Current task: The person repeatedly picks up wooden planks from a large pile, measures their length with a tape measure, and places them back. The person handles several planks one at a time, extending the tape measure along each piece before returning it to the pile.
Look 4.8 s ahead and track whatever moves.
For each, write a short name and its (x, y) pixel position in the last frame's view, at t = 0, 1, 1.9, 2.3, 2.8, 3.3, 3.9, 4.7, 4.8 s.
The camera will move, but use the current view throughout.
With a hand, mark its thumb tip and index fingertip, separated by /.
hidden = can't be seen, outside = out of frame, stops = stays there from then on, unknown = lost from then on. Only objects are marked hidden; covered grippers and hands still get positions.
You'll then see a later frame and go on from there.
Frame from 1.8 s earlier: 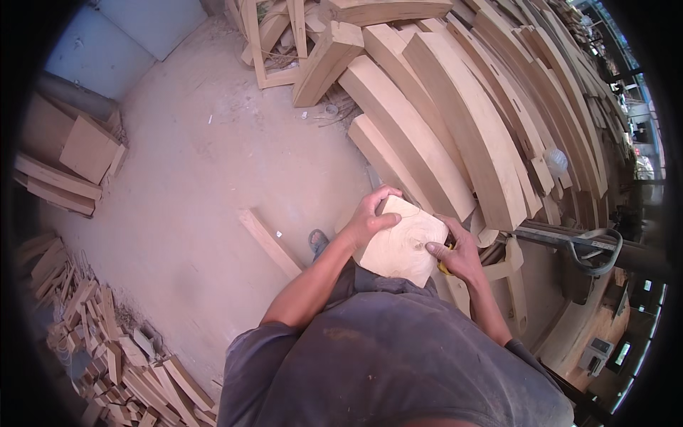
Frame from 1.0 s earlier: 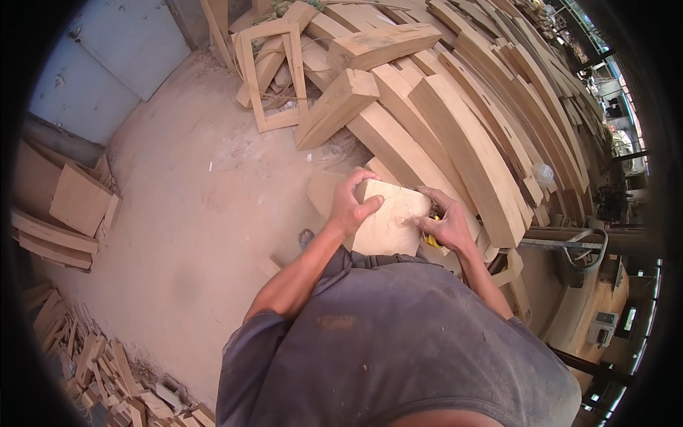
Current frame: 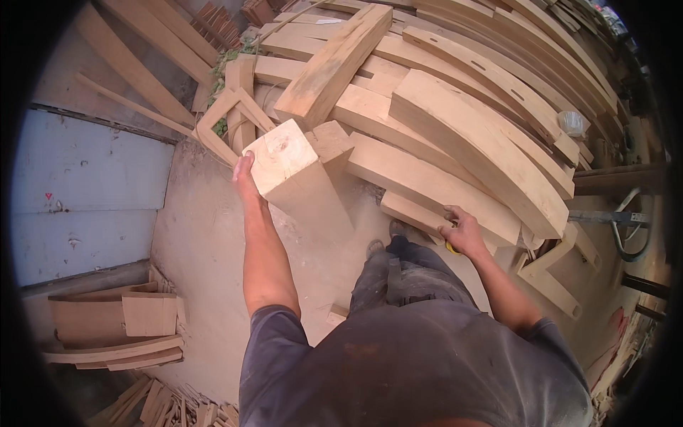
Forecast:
thick square wooden beam: (301, 181) (308, 196) stops
yellow tape measure: (451, 247) (492, 331) (555, 253) (549, 226) (546, 245) (542, 265) (549, 255) (545, 254) (543, 253)
wide thick curved wooden plank: (482, 144) (482, 144) (482, 144) (486, 177) (485, 175) (477, 190) (467, 204) (477, 204) (470, 201)
left hand: (252, 154)/(248, 153) (254, 182)/(224, 180) (510, 195)/(491, 197) (511, 196)/(502, 198) (514, 205)/(509, 210) (495, 223)/(491, 225) (500, 228)/(492, 223) (544, 227)/(535, 224) (546, 227)/(540, 227)
right hand: (442, 229)/(448, 208) (493, 316)/(493, 312) (558, 243)/(552, 239) (546, 210)/(539, 211) (546, 223)/(538, 223) (543, 247)/(536, 245) (548, 243)/(549, 233) (547, 238)/(545, 229) (546, 236)/(544, 227)

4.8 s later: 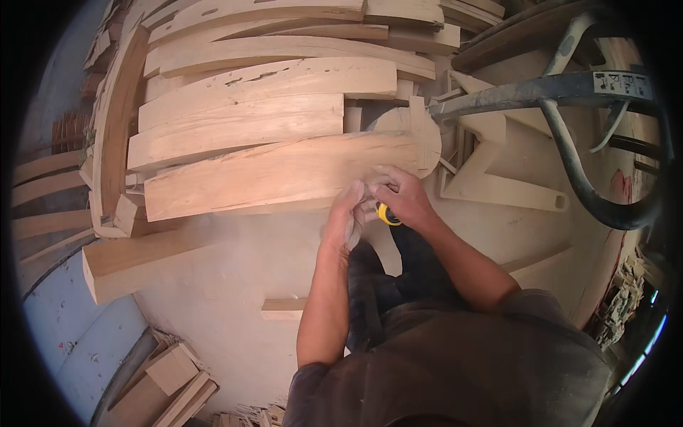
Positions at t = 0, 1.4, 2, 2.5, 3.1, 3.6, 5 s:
yellow tape measure: (388, 213) (287, 146) (238, 272) (262, 251) (239, 277) (237, 299) hidden
narrower curved wooden plank with cracks: (269, 82) (268, 72) (224, 161) (240, 165) (213, 185) (216, 194) (193, 202)
left hand: (355, 181)/(362, 174) (301, 150)/(289, 134) (242, 263)/(230, 260) (265, 242)/(266, 235) (244, 270)/(243, 262) (235, 292)/(235, 288) (236, 304)/(241, 296)
right hand: (380, 186)/(381, 165) (392, 22)/(388, 27) (337, 250)/(353, 202) (344, 214)/(330, 209) (285, 282)/(294, 228) (284, 289)/(285, 258) (243, 333)/(232, 285)

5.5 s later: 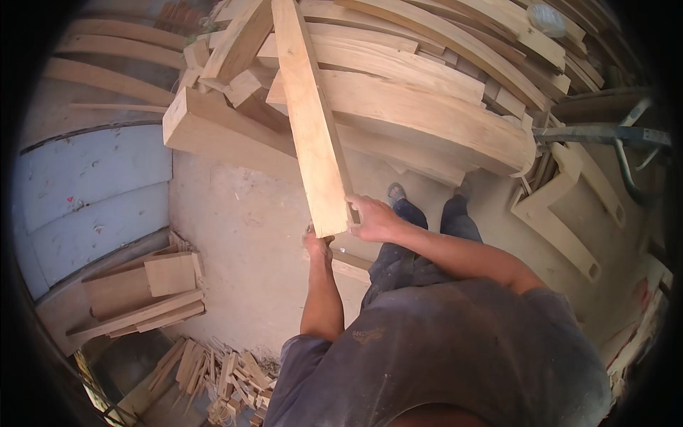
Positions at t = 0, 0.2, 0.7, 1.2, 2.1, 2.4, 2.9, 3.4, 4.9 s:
yellow tape measure: (316, 233) (313, 237) (341, 222) (367, 230) (494, 160) (518, 138) (519, 130) (515, 130) (518, 121)
narrower curved wooden plank with cracks: (312, 117) (309, 118) (296, 99) stops
left hand: (315, 222)/(321, 221) (296, 228)/(303, 226) (324, 217)/(334, 203) (349, 222)/(357, 211) (371, 88)/(354, 90) (414, 96)/(392, 91) (416, 96)/(396, 93) (416, 97)/(397, 95) (412, 92)/(393, 90)
right hand: (351, 231)/(350, 198) (350, 232)/(347, 200) (349, 239)/(333, 211) (370, 245)/(357, 216) (494, 160)/(493, 159) (521, 123)/(516, 127) (523, 123)/(520, 125) (519, 126)/(518, 125) (515, 113)/(516, 111)

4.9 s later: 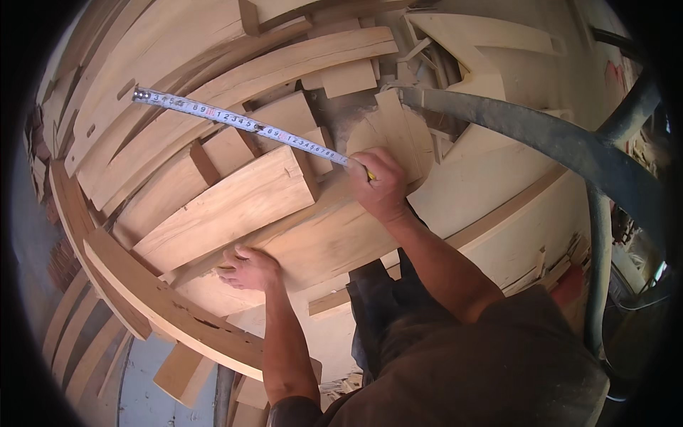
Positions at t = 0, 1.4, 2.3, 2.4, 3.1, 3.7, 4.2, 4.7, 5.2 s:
yellow tape measure: (368, 174) (384, 306) (467, 282) (458, 288) (402, 312) (314, 263) (310, 255) (295, 260) (308, 259)
narrower curved wooden plank with cracks: (181, 315) (207, 301) (204, 271) (206, 276) (215, 278) (227, 270) (241, 263) stops
left hand: (237, 246)/(225, 253) (283, 384)/(268, 358) (294, 359)/(286, 337) (296, 364)/(285, 339) (290, 372)/(280, 342) (296, 368)/(285, 338) stops
right hand: (356, 162)/(356, 158) (376, 310)/(379, 299) (461, 283)/(464, 278) (453, 292)/(456, 284) (396, 314)/(398, 309) (314, 265)/(308, 260) (314, 255)/(310, 254) (295, 263)/(293, 255) (309, 262)/(305, 254)

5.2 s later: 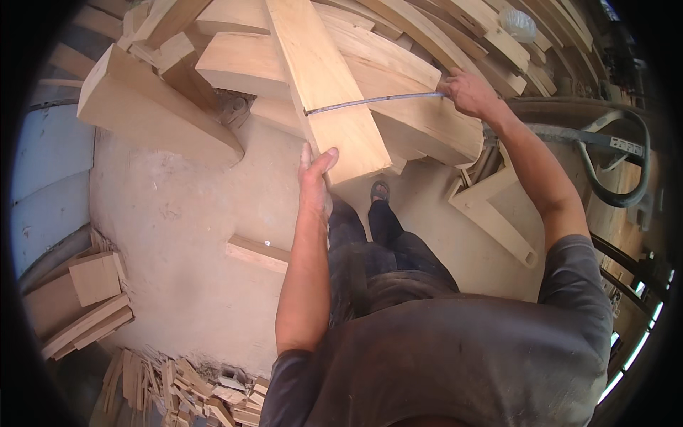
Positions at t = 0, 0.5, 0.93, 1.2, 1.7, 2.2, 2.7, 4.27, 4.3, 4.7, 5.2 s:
yellow tape measure: (448, 94) (491, 160) (522, 156) (520, 132) (486, 97) (490, 116) (495, 220) (474, 229) (468, 224) (421, 223) (366, 250)
narrower curved wooden plank with cracks: (323, 85) (320, 83) (360, 65) (359, 74) (355, 83) (352, 67) (370, 66) (401, 39) stops
left hand: (335, 153)/(314, 146) (341, 187)/(309, 165) (439, 188)/(403, 161) (438, 184)/(405, 159) (436, 185)/(402, 160) (431, 177)/(382, 163) (447, 144)/(390, 139) (363, 218)/(344, 202) (341, 225)/(323, 214) (276, 322)/(279, 323) (312, 212)/(323, 213)
right hand: (454, 93)/(447, 93) (491, 147)/(489, 148) (517, 137)/(516, 140) (520, 129)/(517, 129) (490, 99)/(482, 97) (489, 115)/(487, 116) (498, 202)/(496, 205) (480, 217)/(477, 214) (479, 216)/(476, 212) (418, 205)/(416, 209) (351, 239)/(356, 244)

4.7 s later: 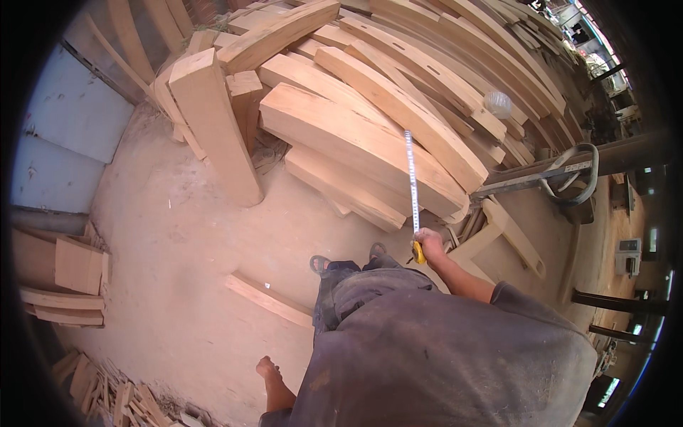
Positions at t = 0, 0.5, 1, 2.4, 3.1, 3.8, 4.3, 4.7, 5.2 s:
yellow tape measure: (418, 251) (378, 259) (473, 310) (480, 201) (485, 201) (486, 202) (438, 237) (389, 232) (315, 214)
left hand: (268, 354)/(270, 356) (339, 223)/(346, 227) (296, 177)/(303, 181) (333, 281)/(311, 282) (327, 309)/(311, 300) (338, 301)/(322, 299) (291, 337)/(285, 336) (295, 339)/(292, 339) (250, 336)/(251, 339)
right hand: (416, 236)/(414, 240) (366, 250)/(369, 256) (465, 301)/(463, 304) (477, 189)/(477, 194) (480, 188)/(473, 183) (477, 187)/(478, 193) (430, 221)/(427, 225) (380, 219)/(379, 223) (313, 227)/(315, 224)

